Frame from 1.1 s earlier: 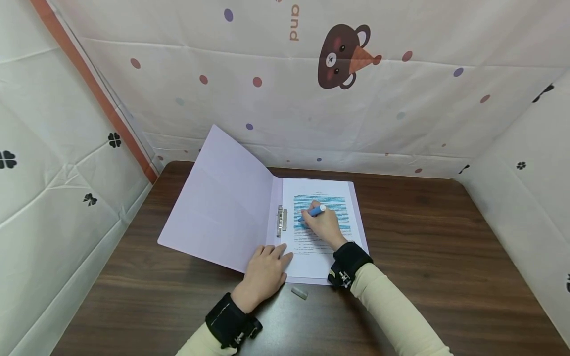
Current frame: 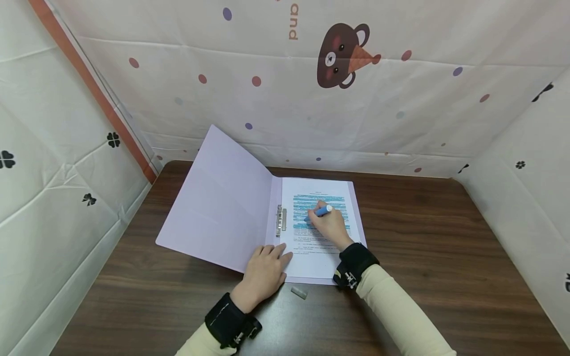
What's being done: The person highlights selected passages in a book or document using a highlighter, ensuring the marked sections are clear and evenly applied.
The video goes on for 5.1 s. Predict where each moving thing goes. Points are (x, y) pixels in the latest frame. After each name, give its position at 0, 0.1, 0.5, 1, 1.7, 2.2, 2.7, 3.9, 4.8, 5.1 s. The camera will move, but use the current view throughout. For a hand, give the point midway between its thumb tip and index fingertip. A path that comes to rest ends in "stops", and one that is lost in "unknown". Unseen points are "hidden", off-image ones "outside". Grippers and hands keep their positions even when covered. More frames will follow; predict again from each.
blue highlighter: (321, 213) (322, 213) (324, 212) (327, 213) (332, 214) (336, 214) (339, 214) (346, 214) (351, 214) (352, 215)
right hand: (315, 216) (316, 216) (318, 216) (321, 217) (326, 217) (331, 217) (334, 218) (341, 218) (345, 218) (347, 218)

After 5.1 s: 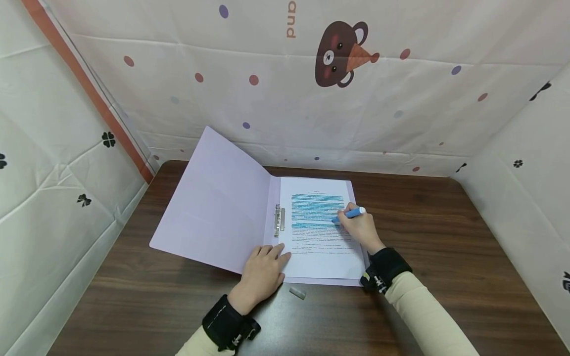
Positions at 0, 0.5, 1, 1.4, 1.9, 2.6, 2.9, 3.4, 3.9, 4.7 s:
blue highlighter: (351, 215) (353, 215) (355, 215) (357, 215) (359, 215) (362, 214) (363, 214) stops
right hand: (346, 218) (348, 218) (349, 218) (351, 218) (353, 218) (355, 218) (357, 216) (360, 218) stops

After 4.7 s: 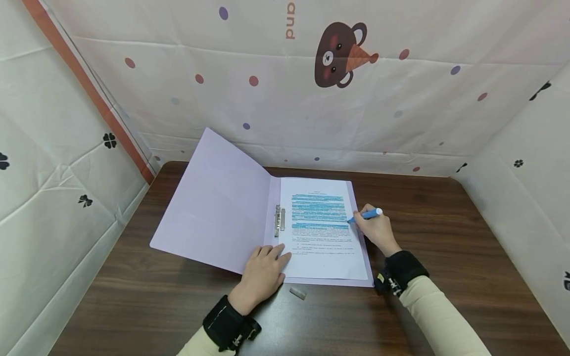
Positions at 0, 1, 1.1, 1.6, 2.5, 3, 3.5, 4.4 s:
blue highlighter: (367, 215) (360, 209) (358, 209) (346, 209) (324, 210) (319, 210) (313, 211) (308, 212)
right hand: (362, 218) (355, 210) (352, 210) (341, 211) (319, 212) (312, 214) (307, 216) (302, 216)

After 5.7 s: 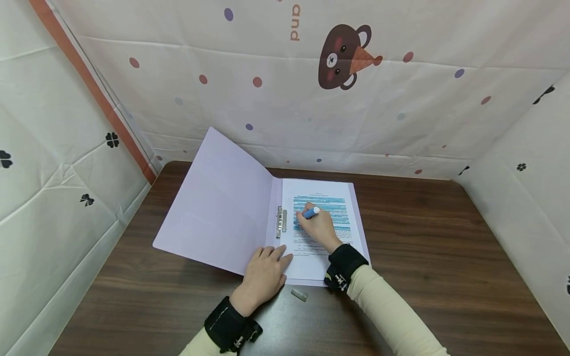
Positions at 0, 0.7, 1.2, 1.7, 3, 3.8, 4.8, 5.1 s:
blue highlighter: (309, 214) (311, 215) (313, 215) (314, 214) (329, 215) (340, 217) (359, 221) (366, 224)
right hand: (303, 219) (306, 218) (309, 219) (309, 219) (324, 217) (334, 219) (353, 221) (359, 224)

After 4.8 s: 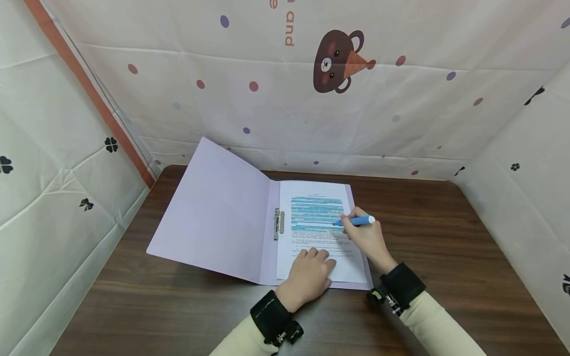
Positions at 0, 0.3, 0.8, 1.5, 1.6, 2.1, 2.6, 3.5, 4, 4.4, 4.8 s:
blue highlighter: (355, 222) (363, 224) (374, 226) (377, 227) (378, 227) (385, 224) (392, 226) (391, 225) (388, 225) stops
white printed page with blue highlights: (318, 229) (318, 229) (318, 229) (318, 229) (318, 229) (318, 229) (317, 229) (316, 217) (304, 216) (290, 210) (277, 211)
left hand: (335, 274) (346, 272) (362, 271) (361, 271) (361, 271) (360, 266) (358, 258) (326, 229) (292, 225) (271, 226) (258, 230)
right hand: (349, 222) (355, 225) (367, 227) (370, 226) (370, 226) (377, 224) (385, 224) (384, 223) (381, 225) stops

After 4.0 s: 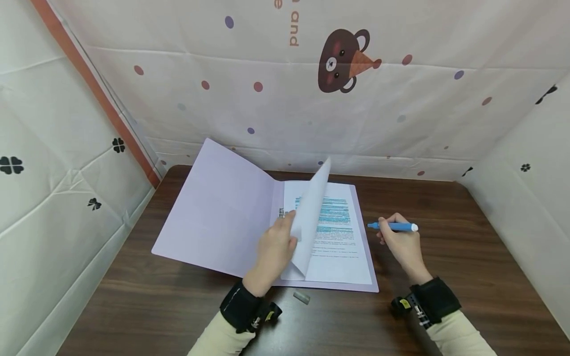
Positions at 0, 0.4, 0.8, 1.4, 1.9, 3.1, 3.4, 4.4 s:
white printed page with blue highlights: (308, 217) (294, 210) (281, 212) (274, 217) (269, 218) stops
left hand: (296, 226) (275, 227) (262, 231) (258, 238) (261, 240) (262, 257) (273, 253) (317, 256)

